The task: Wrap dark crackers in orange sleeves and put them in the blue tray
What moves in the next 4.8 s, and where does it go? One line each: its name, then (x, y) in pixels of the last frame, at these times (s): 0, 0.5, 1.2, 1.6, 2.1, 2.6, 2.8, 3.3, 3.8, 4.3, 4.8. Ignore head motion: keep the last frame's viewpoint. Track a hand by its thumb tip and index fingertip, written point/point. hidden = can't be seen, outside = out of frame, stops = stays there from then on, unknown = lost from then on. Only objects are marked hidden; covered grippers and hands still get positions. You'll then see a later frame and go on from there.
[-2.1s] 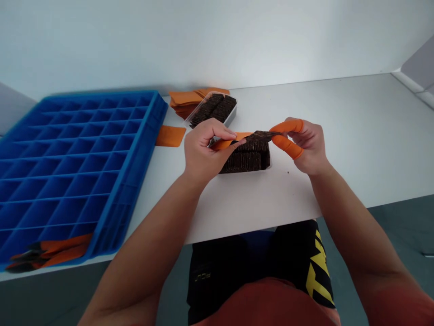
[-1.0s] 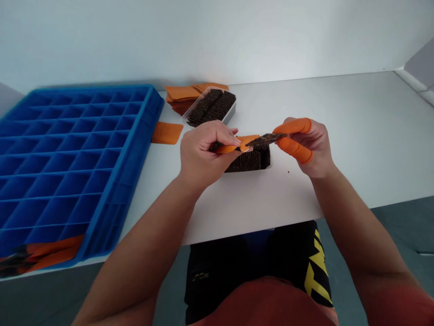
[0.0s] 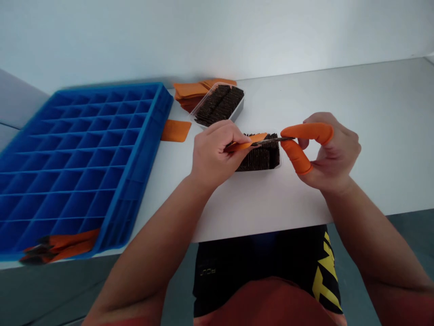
orange paper sleeve: (248, 142) (241, 147) (248, 147) (259, 151) (259, 153) (258, 153) (258, 154) (261, 159) (258, 154) stops
dark cracker: (271, 140) (270, 142) (270, 139) (270, 143) (268, 142) (269, 143) (271, 144) (267, 150) (269, 145) (266, 145) (259, 143)
left hand: (257, 143)/(244, 148) (262, 145)/(255, 145) (262, 147)/(266, 141) (260, 151)/(258, 159) (259, 145)/(255, 154) (253, 142)/(267, 141) (252, 144)/(268, 141) (259, 149)/(274, 144) (253, 142)/(267, 136) (254, 144)/(268, 138) (251, 140)/(265, 134)
right hand: (283, 143)/(280, 140) (282, 145)/(278, 147) (282, 141)/(280, 142) (283, 141)/(281, 141) (281, 143)/(281, 142) (278, 146)/(280, 145) (283, 147)/(283, 147) (273, 156)/(274, 155) (276, 145)/(278, 145) (271, 150)/(273, 145) (269, 170)/(263, 154)

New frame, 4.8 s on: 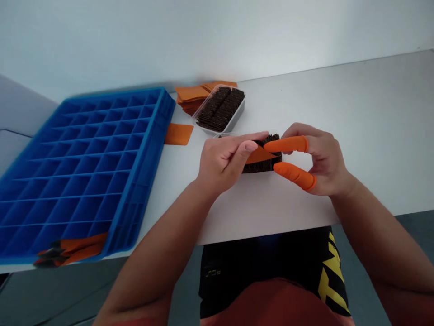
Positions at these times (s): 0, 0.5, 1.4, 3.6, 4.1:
orange paper sleeve: (178, 134) (178, 134) (178, 134) (178, 134) (187, 129)
left hand: (253, 142)/(267, 135) (256, 148)/(273, 136) (276, 161)/(288, 151) unknown
right hand: (272, 172)/(265, 156) (265, 174)/(254, 159) (280, 162)/(281, 158) (285, 147)/(278, 133) (285, 141)/(279, 128)

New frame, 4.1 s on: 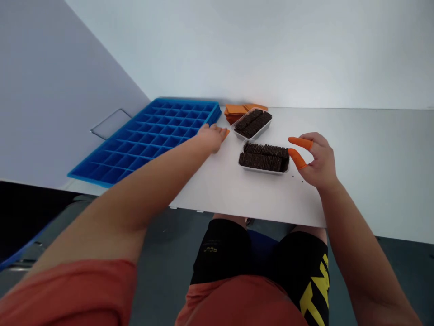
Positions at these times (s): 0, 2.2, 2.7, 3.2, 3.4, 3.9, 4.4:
orange paper sleeve: (224, 133) hidden hidden (230, 176) (231, 184) (252, 168) (334, 136)

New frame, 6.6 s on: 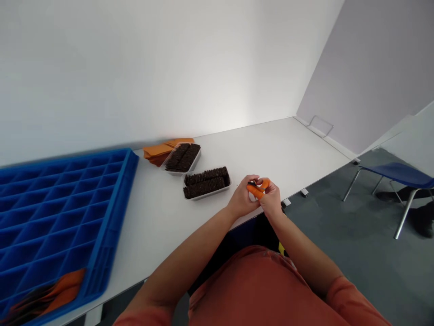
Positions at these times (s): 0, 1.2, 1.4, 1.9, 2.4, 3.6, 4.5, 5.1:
orange paper sleeve: (257, 187) (258, 194) (257, 196) (258, 197) (253, 195) (255, 194) (252, 191) (252, 188)
dark cracker: hidden hidden hidden hidden hidden (226, 175) (258, 182) (258, 185)
left hand: (262, 200)/(258, 180) (258, 197)/(258, 189) (259, 199)/(256, 194) (260, 201)/(258, 198) (261, 195)/(252, 199) (262, 196)/(251, 200) (265, 193)/(254, 194) (265, 199)/(259, 189)
right hand: (248, 187)/(257, 186) (259, 198)/(251, 190) (259, 199)/(253, 197) (258, 197)/(259, 174) (260, 183)/(255, 165) (231, 171)/(231, 175) (269, 179)/(267, 179) (270, 182)/(265, 181)

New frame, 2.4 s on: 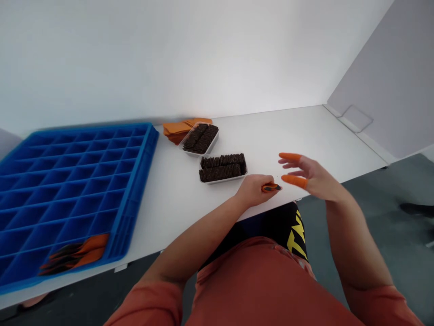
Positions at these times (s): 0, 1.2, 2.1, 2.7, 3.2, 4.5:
dark cracker: hidden (243, 162) (280, 176) (278, 179) (275, 185) (275, 187)
left hand: (278, 189)/(268, 191) (279, 190)/(267, 193) (284, 188)/(271, 187) (283, 194)/(276, 182) (283, 199)/(278, 186) (279, 197)/(279, 184)
right hand: (282, 177)/(278, 155) (249, 158)/(248, 163) (294, 175)/(291, 174) (293, 177)/(287, 175) (286, 184)/(281, 182) (275, 198)/(271, 188)

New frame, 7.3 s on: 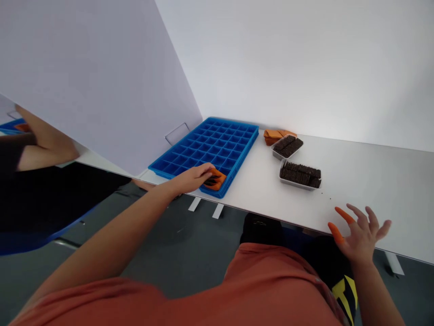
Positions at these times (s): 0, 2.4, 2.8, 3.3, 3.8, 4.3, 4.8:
orange paper sleeve: hidden (272, 121) (317, 119) (306, 161) (305, 163) (360, 145) (347, 197)
left hand: (215, 175)/(214, 175) (275, 127)/(270, 107) (311, 125)/(308, 117) (312, 153)/(315, 143) (303, 169)/(307, 163) (369, 138)/(352, 143) (350, 188)/(340, 185)
right hand: (331, 222)/(338, 211) (323, 235)/(327, 213) (330, 222)/(330, 210) (334, 218)/(332, 209) (341, 215)/(338, 206) (358, 217)/(351, 217) (369, 220)/(366, 201)

